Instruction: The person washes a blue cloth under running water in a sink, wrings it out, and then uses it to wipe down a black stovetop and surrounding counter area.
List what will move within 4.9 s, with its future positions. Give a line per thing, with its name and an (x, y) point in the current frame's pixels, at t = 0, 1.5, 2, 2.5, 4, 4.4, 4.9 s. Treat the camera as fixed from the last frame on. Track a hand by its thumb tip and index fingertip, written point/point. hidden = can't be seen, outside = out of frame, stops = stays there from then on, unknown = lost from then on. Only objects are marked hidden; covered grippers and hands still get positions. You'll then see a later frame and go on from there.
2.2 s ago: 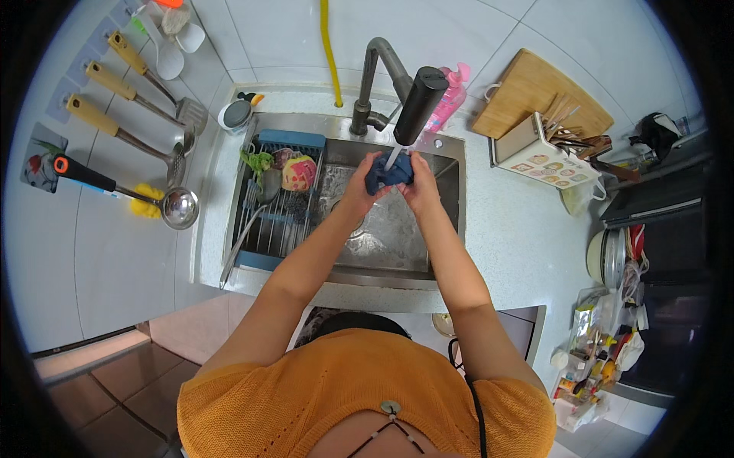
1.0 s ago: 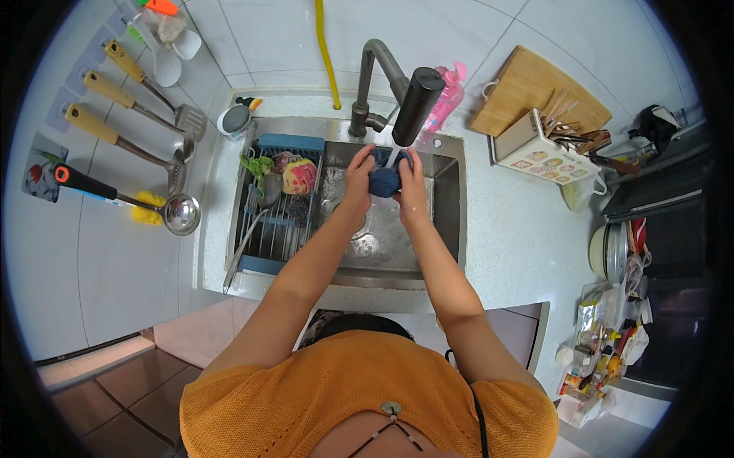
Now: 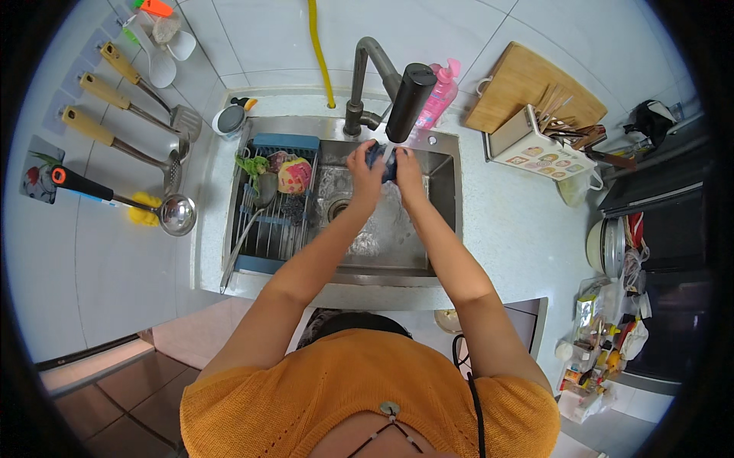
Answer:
blue cloth: (384, 164) (375, 170) (381, 169) (379, 164) (374, 164) (378, 169) (378, 179)
left hand: (380, 156)/(370, 144) (371, 146)/(382, 150) (374, 144)/(381, 149) (381, 153)/(378, 147) (383, 158)/(376, 148) (373, 146)/(378, 150) (380, 159)/(383, 169)
right hand: (399, 149)/(396, 147) (380, 159)/(383, 157) (393, 148)/(396, 146) (394, 150)/(382, 158) (393, 148)/(384, 150) (389, 154)/(390, 152) (382, 167)/(384, 161)

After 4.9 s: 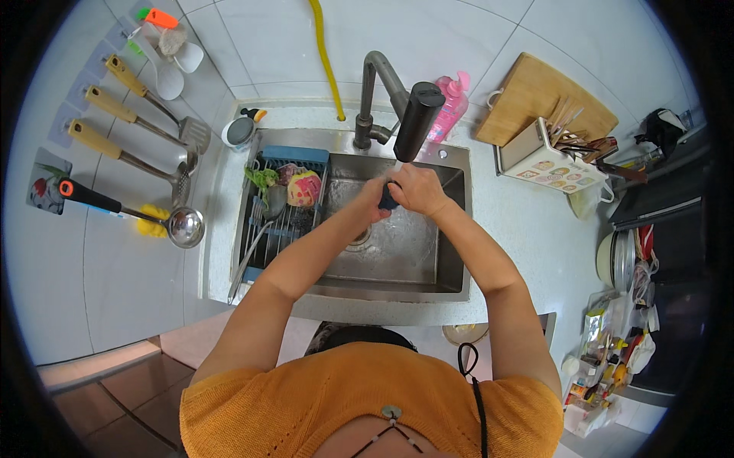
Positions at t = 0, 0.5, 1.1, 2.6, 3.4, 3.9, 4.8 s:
blue cloth: (389, 195) (375, 196) (380, 216) (378, 228) (399, 221) (471, 206) (372, 97)
left hand: (391, 174)/(394, 184) (357, 173)/(361, 180) (373, 184)/(370, 194) (382, 208)/(382, 220) (388, 213)/(391, 191) (428, 226)/(419, 151) (325, 131)/(334, 105)
right hand: (393, 183)/(394, 177) (386, 136)/(394, 121) (410, 196)/(386, 203) (390, 214)/(390, 214) (417, 236)/(413, 207) (476, 193)/(472, 152) (442, 119)/(435, 89)

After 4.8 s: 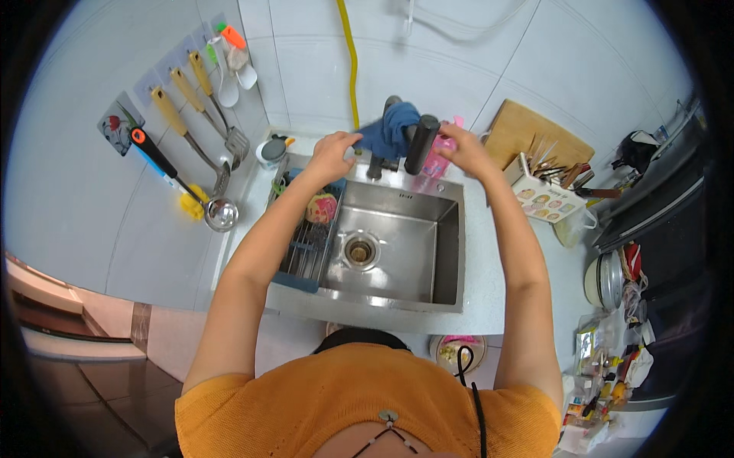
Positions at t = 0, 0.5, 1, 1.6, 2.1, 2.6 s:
left hand: (352, 153)/(360, 134) (345, 202)/(360, 188) (360, 257)/(371, 250) (380, 340)/(375, 317) (419, 351)/(415, 332) (399, 335)/(410, 306)
right hand: (439, 149)/(435, 127) (513, 240)/(504, 211) (529, 322)/(520, 294) (448, 354)/(450, 331) (482, 370)/(476, 352) (470, 374)/(470, 339)

